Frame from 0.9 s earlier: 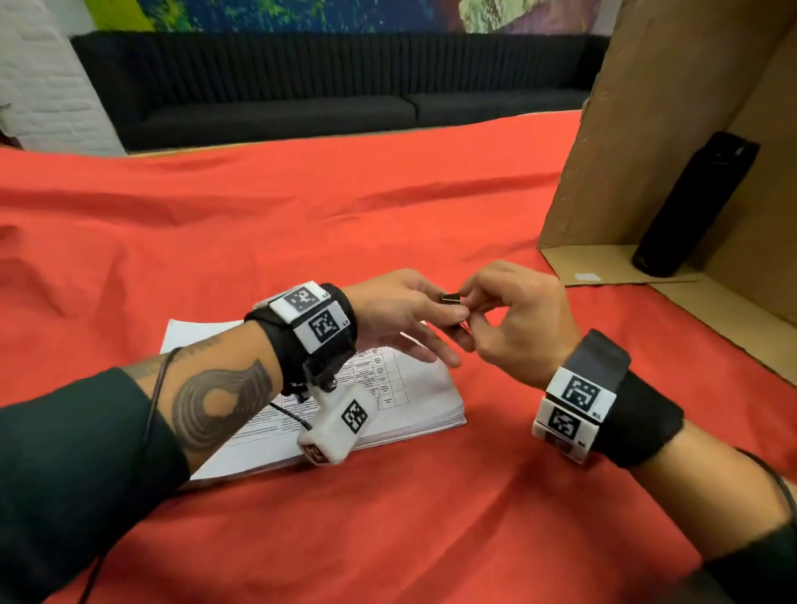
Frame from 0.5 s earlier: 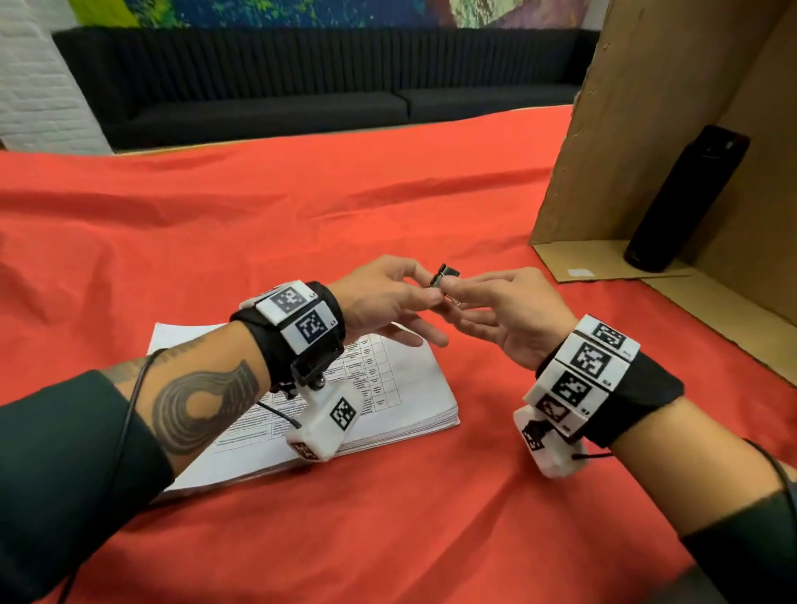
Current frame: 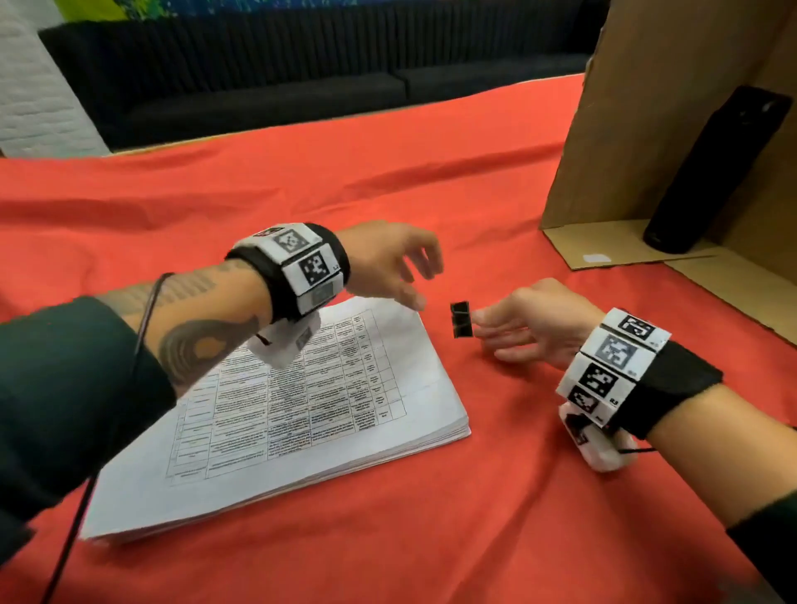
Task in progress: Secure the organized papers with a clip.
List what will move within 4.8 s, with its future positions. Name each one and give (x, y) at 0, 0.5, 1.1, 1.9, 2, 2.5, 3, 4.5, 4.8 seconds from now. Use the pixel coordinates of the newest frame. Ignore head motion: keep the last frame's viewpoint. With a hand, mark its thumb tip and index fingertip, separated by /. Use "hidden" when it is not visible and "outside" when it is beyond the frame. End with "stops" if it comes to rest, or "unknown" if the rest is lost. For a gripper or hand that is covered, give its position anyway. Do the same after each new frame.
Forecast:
black binder clip: (462, 320) (464, 348) (470, 357) (434, 322) (444, 324) (486, 349) hidden hidden hidden
stack of printed papers: (280, 417) (280, 417) (277, 404) (276, 400) (279, 401) (282, 401) (292, 400) (288, 431) (305, 438)
left hand: (429, 312)/(440, 277) (374, 374)/(422, 339) (379, 372)/(408, 336) (369, 333)/(405, 313) (380, 335)/(416, 301) (238, 303)/(196, 272) (200, 379)/(190, 385) (178, 307)/(210, 327) (205, 283)/(204, 294)
right hand: (471, 322)/(473, 325) (471, 344)/(478, 339) (473, 347)/(476, 341) (441, 313)/(454, 315) (452, 317)/(467, 320) (482, 340)/(507, 345) (385, 345)/(412, 340) (354, 416)/(308, 360) (324, 289)/(332, 261)

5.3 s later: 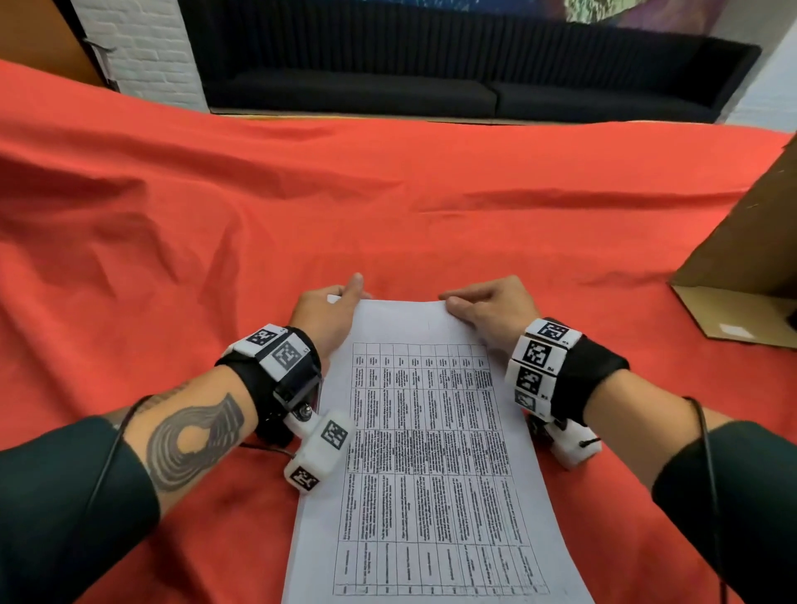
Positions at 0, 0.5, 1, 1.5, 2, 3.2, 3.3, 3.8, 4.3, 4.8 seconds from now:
black binder clip: hidden hidden (615, 402) (613, 394) (423, 294) (411, 303) (410, 306) (412, 312) (420, 319) (425, 320)
left hand: (375, 268)/(376, 298) (385, 306)/(381, 304) (380, 300)/(376, 300) (379, 297)/(375, 302) (381, 298)/(376, 303) (395, 324)/(383, 303) (396, 323)/(384, 302) (399, 323)/(387, 303) (400, 319)/(377, 300) (401, 316)/(376, 298)
right hand: (447, 301)/(442, 297) (455, 302)/(451, 304) (602, 381)/(631, 379) (633, 394)/(634, 392) (422, 299)/(426, 282) (412, 301)/(411, 283) (413, 305)/(411, 288) (421, 302)/(413, 287) (428, 308)/(418, 294) (435, 309)/(426, 291)

